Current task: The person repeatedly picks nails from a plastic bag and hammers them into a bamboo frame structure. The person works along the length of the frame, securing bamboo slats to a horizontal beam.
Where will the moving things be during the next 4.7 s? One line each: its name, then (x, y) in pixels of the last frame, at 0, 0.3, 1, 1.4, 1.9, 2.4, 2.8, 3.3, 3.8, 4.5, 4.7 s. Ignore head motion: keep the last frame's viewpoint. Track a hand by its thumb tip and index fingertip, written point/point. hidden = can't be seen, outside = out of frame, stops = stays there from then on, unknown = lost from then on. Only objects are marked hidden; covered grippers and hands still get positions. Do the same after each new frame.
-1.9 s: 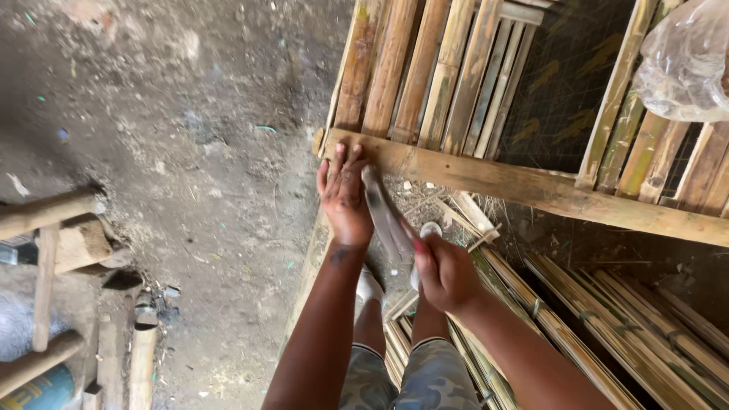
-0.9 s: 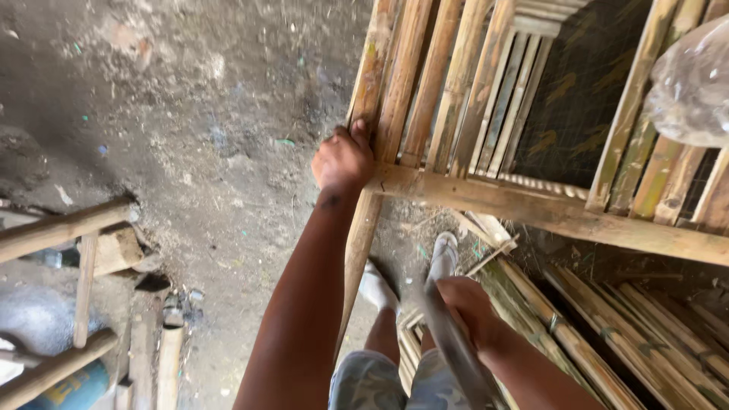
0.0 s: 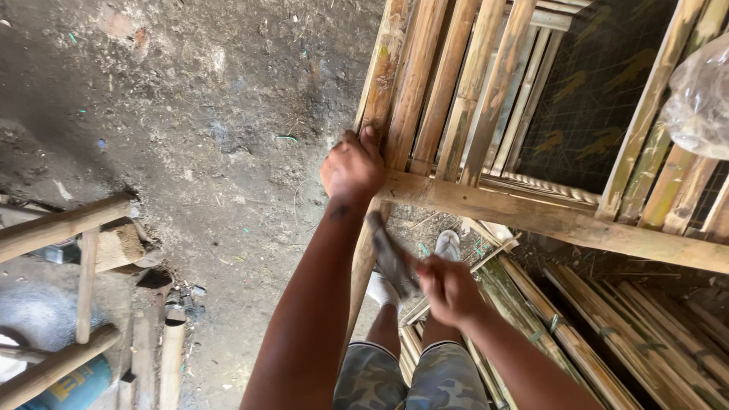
red-handled claw hammer: (407, 261) (418, 264) (420, 237) (410, 282) (414, 246) (435, 258) (448, 221) (442, 112) (432, 145) stops
left hand: (367, 127)/(357, 143) (367, 129)/(357, 144) (363, 131)/(359, 147) (349, 128)/(353, 132) (347, 135)/(353, 143) (347, 136)/(349, 138) (351, 135)/(351, 139) (352, 139)/(349, 138) (276, 359)/(275, 346) outside/(190, 390) (218, 398)/(229, 382)
right hand: (424, 274)/(426, 285) (424, 264)/(429, 270) (430, 256)/(436, 264) (428, 280)/(432, 285) (434, 258)/(440, 263) (459, 273)/(458, 287) (464, 245)/(458, 253) (449, 170)/(460, 148) (379, 364)/(385, 339) outside (325, 387)/(336, 372)

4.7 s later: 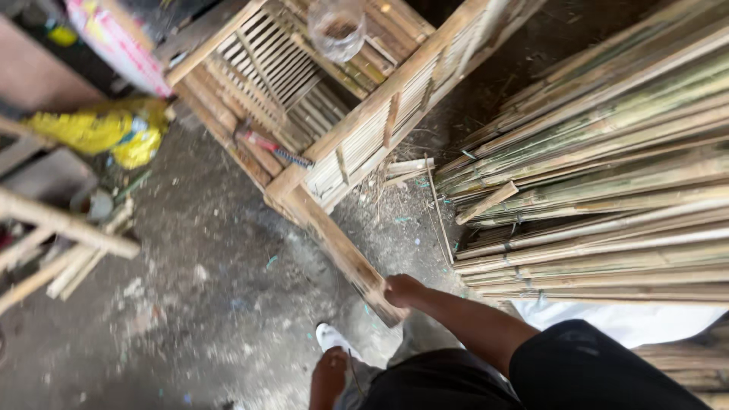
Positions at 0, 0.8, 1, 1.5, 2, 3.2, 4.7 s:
red-handled claw hammer: (269, 146) (269, 146) (269, 146) (269, 146) (269, 146) (324, 181) (232, 105)
left hand: (341, 351)/(342, 345) (354, 263)/(339, 271) (381, 277)/(364, 289) (428, 302)/(425, 295) (405, 315)/(401, 316) (202, 257)/(205, 257) (231, 13)/(240, 15)
right hand: (385, 290)/(387, 284) (365, 307)/(379, 285) (390, 315)/(402, 293) (443, 345)/(448, 320) (440, 341)/(447, 312) (336, 200)/(341, 187) (231, 119)/(232, 126)

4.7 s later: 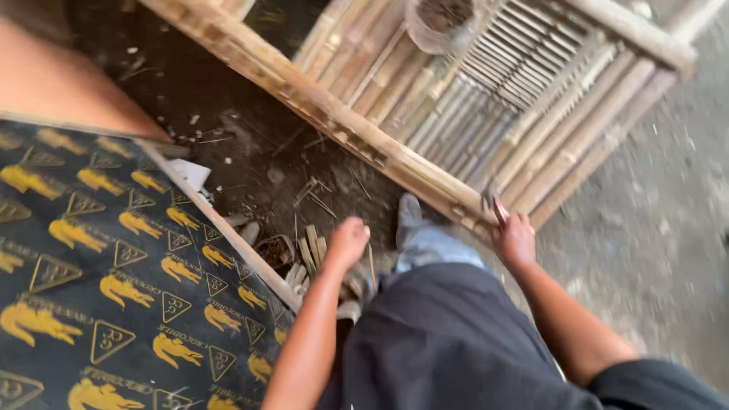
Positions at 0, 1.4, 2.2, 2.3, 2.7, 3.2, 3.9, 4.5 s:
red-handled claw hammer: (500, 214) (370, 134) (368, 142) (366, 144) (387, 175) (416, 160) stops
clear plastic container of nails: (443, 19) (443, 19) (443, 19) (443, 19) (423, 44) (411, 55) stops
left hand: (368, 227)/(362, 220) (301, 95)/(306, 88) (351, 71)/(361, 53) (385, 52)/(400, 35) (406, 85)/(407, 87) (400, 69)/(405, 64) (384, 83)/(394, 85) (424, 58)/(415, 60)
right hand: (495, 225)/(504, 223) (392, 173)/(402, 174) (368, 178)/(375, 178) (364, 179)/(372, 181) (379, 206)/(385, 209) (406, 196)/(412, 196) stops

